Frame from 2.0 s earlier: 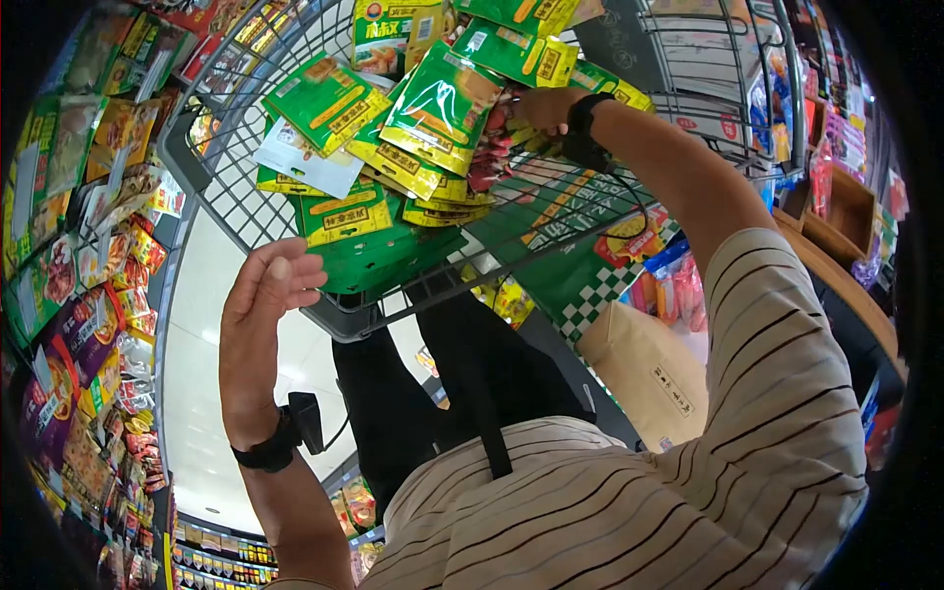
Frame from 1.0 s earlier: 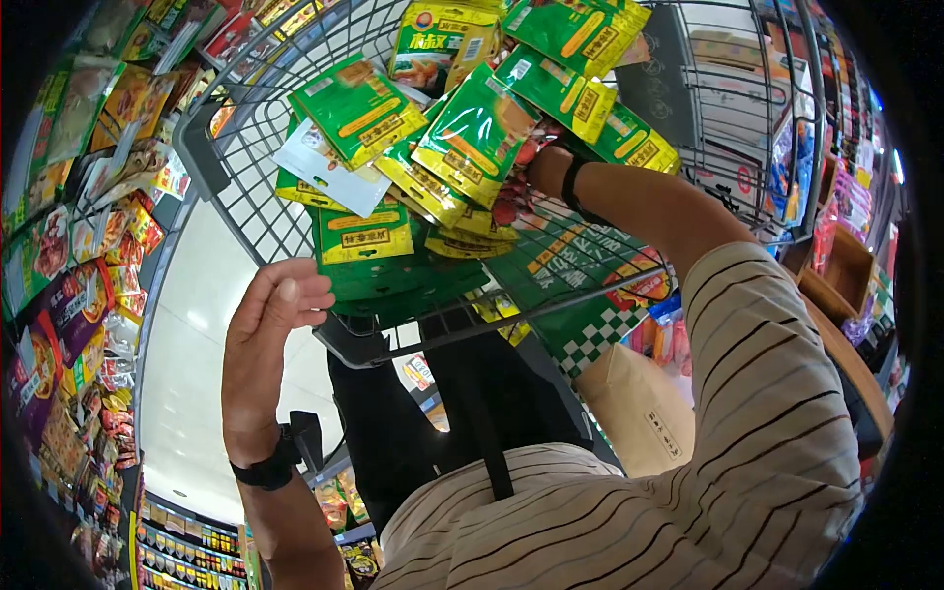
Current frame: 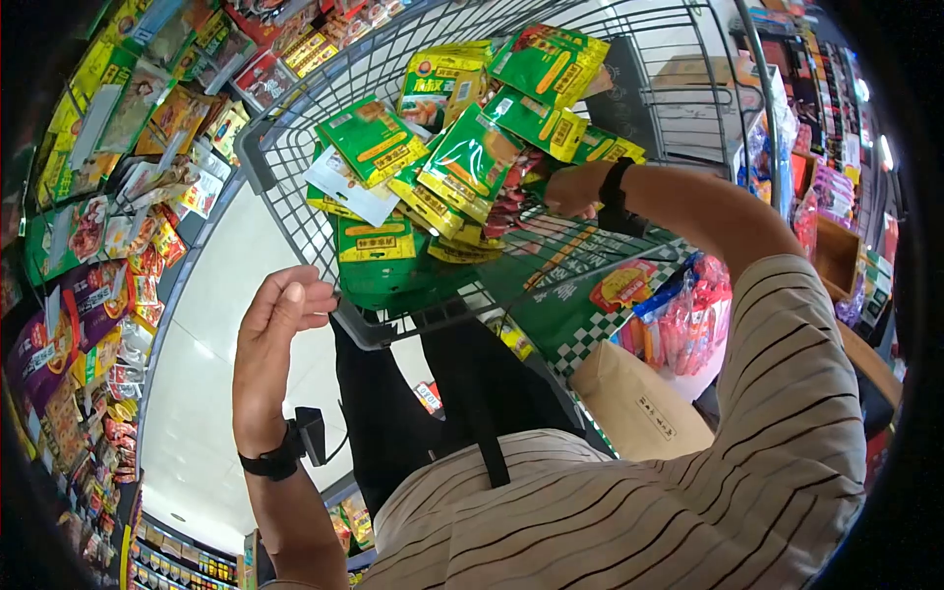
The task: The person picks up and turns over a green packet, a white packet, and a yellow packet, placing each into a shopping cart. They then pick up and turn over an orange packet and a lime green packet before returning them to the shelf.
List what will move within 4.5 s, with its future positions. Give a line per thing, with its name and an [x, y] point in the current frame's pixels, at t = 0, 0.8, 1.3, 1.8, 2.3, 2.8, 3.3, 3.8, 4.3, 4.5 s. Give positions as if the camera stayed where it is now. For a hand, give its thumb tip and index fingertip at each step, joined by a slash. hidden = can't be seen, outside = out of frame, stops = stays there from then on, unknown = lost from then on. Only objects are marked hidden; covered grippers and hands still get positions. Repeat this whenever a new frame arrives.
yellow-green beef and mutton spice packet with clear window: hidden [252, 549] [137, 555] [127, 568] [133, 537] [171, 495] [215, 480] [267, 473] [289, 463] [288, 460]
left hand: [292, 280]/[316, 273] [202, 559]/[186, 500] [121, 566]/[113, 538] [128, 571]/[122, 553] [122, 545]/[120, 531] [147, 485]/[152, 479] [186, 476]/[195, 483] [224, 483]/[232, 495] [248, 480]/[256, 488] [246, 469]/[255, 480]

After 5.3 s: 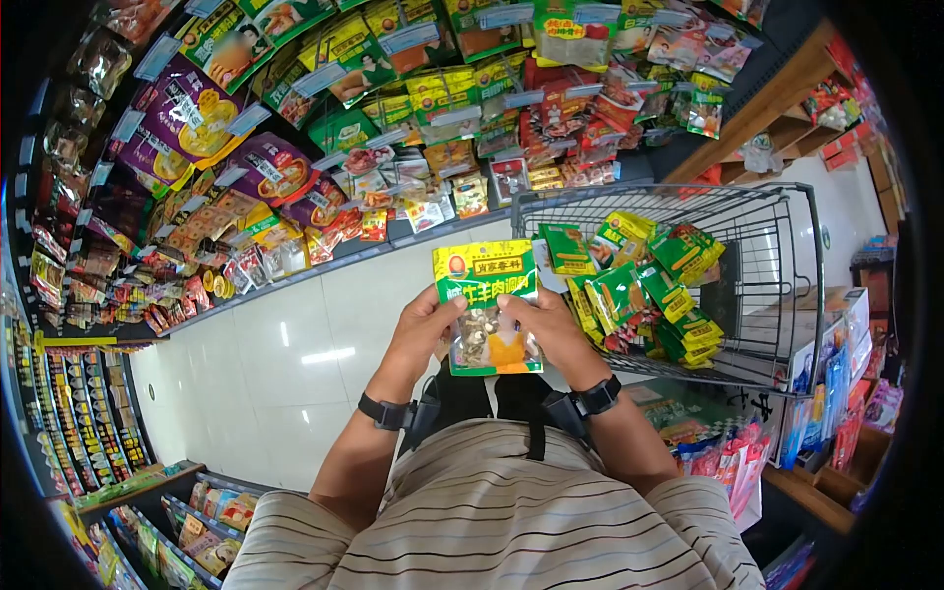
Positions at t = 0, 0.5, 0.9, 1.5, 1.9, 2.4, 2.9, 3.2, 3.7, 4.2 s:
yellow-green beef and mutton spice packet with clear window: [490, 307] [464, 293] [432, 239] [413, 215] [409, 196] [402, 179] [401, 171] [407, 183] [383, 182] [379, 185]
left hand: [463, 299]/[468, 291] [432, 284]/[440, 287] [401, 234]/[408, 238] [387, 208]/[389, 219] [390, 187]/[393, 192] [386, 173]/[387, 171] [385, 162]/[386, 166] [391, 174]/[395, 183] [383, 173]/[411, 175] [376, 172]/[407, 171]
right hand: [504, 299]/[499, 303] [480, 279]/[478, 287] [454, 224]/[445, 225] [434, 203]/[428, 206] [425, 183]/[421, 187] [419, 165]/[419, 172] [418, 162]/[418, 167] [416, 175]/[415, 180] [373, 205]/[374, 195] [397, 193]/[398, 177]

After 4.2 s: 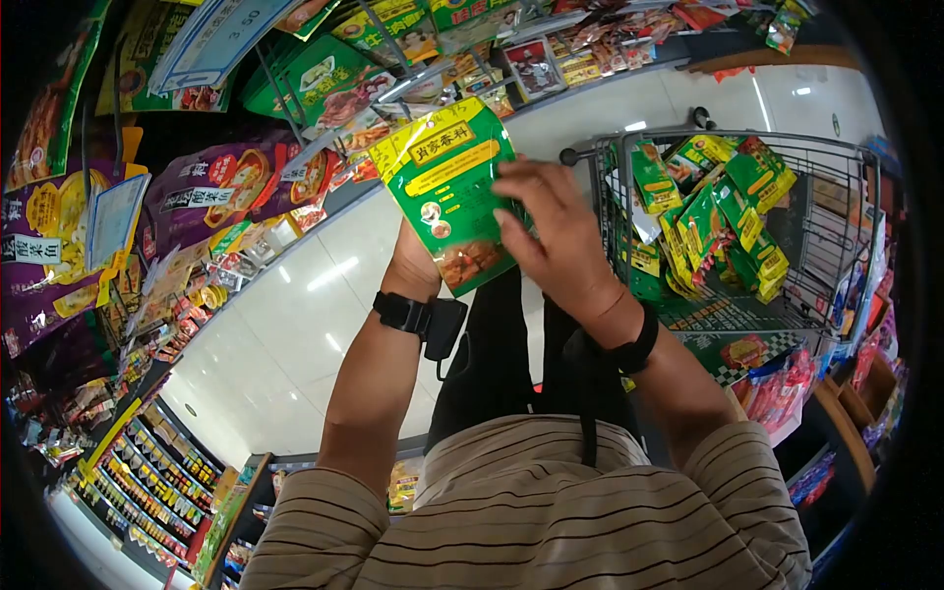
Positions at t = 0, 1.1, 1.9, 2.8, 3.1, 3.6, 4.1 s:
yellow-green beef and mutton spice packet with clear window: [454, 195] [489, 192] [488, 155] [452, 162] [444, 150] [442, 138] [437, 124]
left hand: [427, 159]/[488, 145] [442, 184]/[481, 171] [494, 211]/[479, 166] [414, 158]/[421, 162] [406, 150]/[414, 156] [399, 137]/[406, 140] [400, 132]/[404, 126]
right hand: [508, 215]/[508, 186] [529, 156]/[530, 173] [469, 175]/[474, 156] [496, 142]/[490, 146] [488, 145]/[483, 144] [496, 133]/[486, 134] [492, 129]/[485, 132]

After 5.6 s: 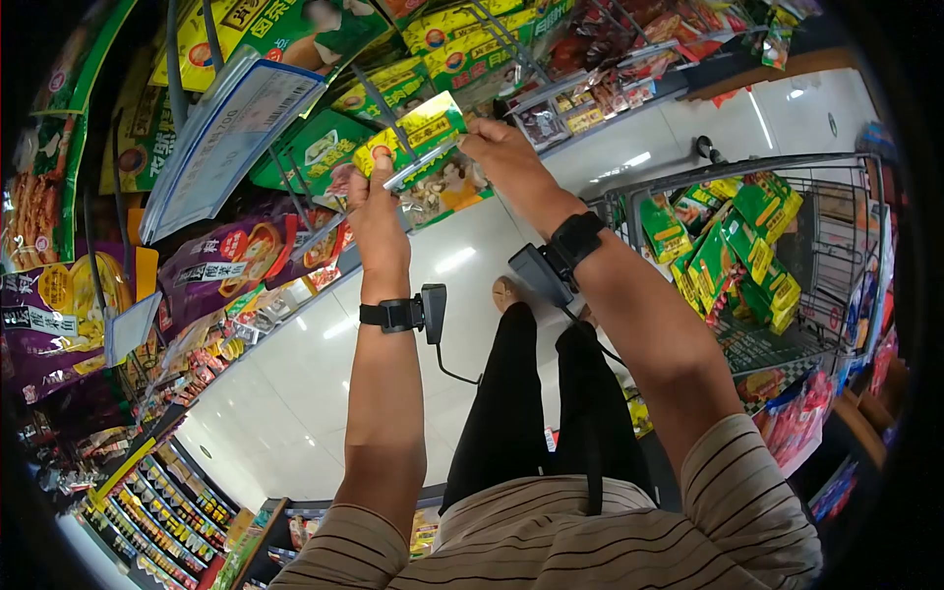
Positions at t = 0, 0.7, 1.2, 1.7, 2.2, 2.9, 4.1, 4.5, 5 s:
yellow-green beef and mutton spice packet with clear window: [425, 164] [420, 118] [420, 118] [420, 118] [420, 118] [420, 118] hidden hidden hidden
green and yellow tea egg seasoning packet: [749, 245] [749, 245] [749, 245] [749, 245] [749, 245] [739, 242] outside outside [528, 572]
left hand: [381, 156]/[390, 157] [383, 142]/[384, 144] [500, 292]/[492, 279] [659, 324]/[643, 314] [687, 322]/[668, 317] [698, 331]/[680, 328] [643, 551]/[653, 459] outside [554, 554]/[625, 524]
right hand: [461, 138]/[461, 146] [517, 220]/[506, 221] [689, 260]/[675, 261] [796, 241]/[790, 240] [755, 266]/[756, 265] [746, 254]/[743, 265] [770, 563]/[775, 568] unknown

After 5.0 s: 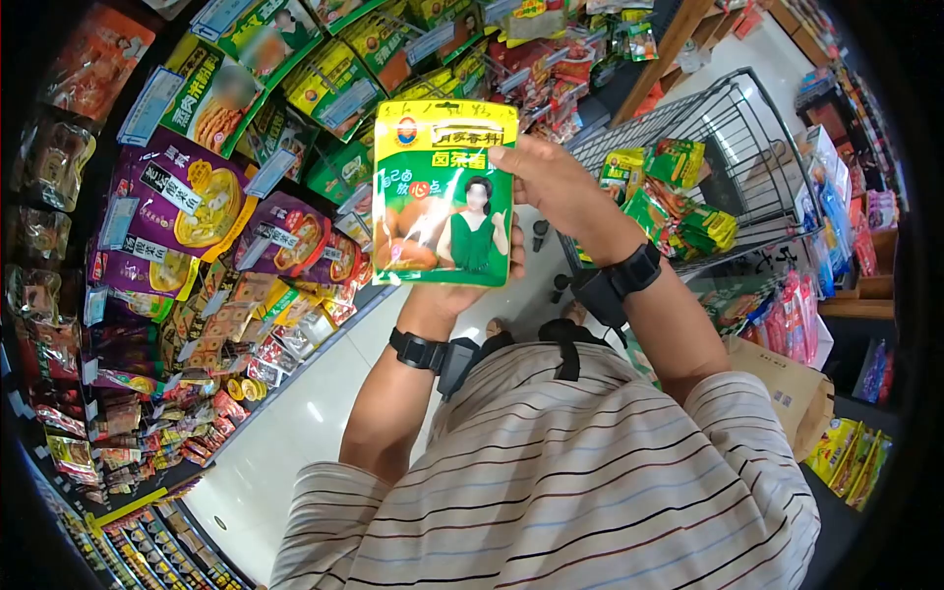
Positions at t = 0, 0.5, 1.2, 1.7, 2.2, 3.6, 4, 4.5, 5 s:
green and yellow tea egg seasoning packet: [444, 193] [461, 200] [479, 249] [452, 254] [434, 256] [402, 220] [396, 218] [400, 223] [449, 202]
left hand: [466, 211]/[512, 211] [413, 235]/[428, 217] [459, 276]/[467, 260] [432, 282]/[437, 262] [413, 288]/[421, 271] [396, 255]/[393, 234] [387, 254]/[388, 238] [373, 244]/[388, 232] [500, 235]/[552, 248]
right hand: [494, 153]/[476, 153] [506, 157]/[488, 161] [511, 249]/[497, 240] [518, 228]/[511, 234] [695, 584]/[591, 584] [447, 223]/[441, 230] [454, 205]/[453, 199] [421, 239]/[413, 244] [544, 193]/[529, 199]

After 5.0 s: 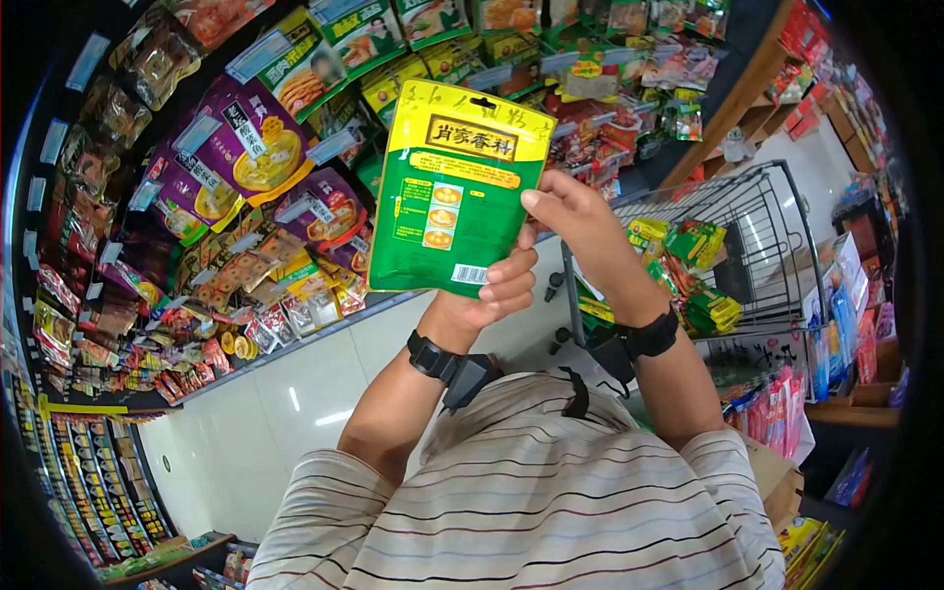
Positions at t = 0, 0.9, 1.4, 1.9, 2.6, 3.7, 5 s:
green and yellow tea egg seasoning packet: [459, 190] [542, 245] [494, 241] [493, 242] [482, 241] [458, 205] [412, 134]
left hand: [491, 224]/[527, 241] [560, 280]/[600, 299] [518, 277]/[561, 290] [515, 278]/[559, 290] [505, 274]/[549, 281] [440, 209]/[445, 207] [392, 139]/[402, 140]
right hand: [529, 196]/[520, 202] [609, 249]/[596, 259] [562, 243]/[548, 250] [557, 242]/[543, 247] [571, 229]/[551, 231] [480, 191]/[472, 197] [438, 122]/[435, 129]

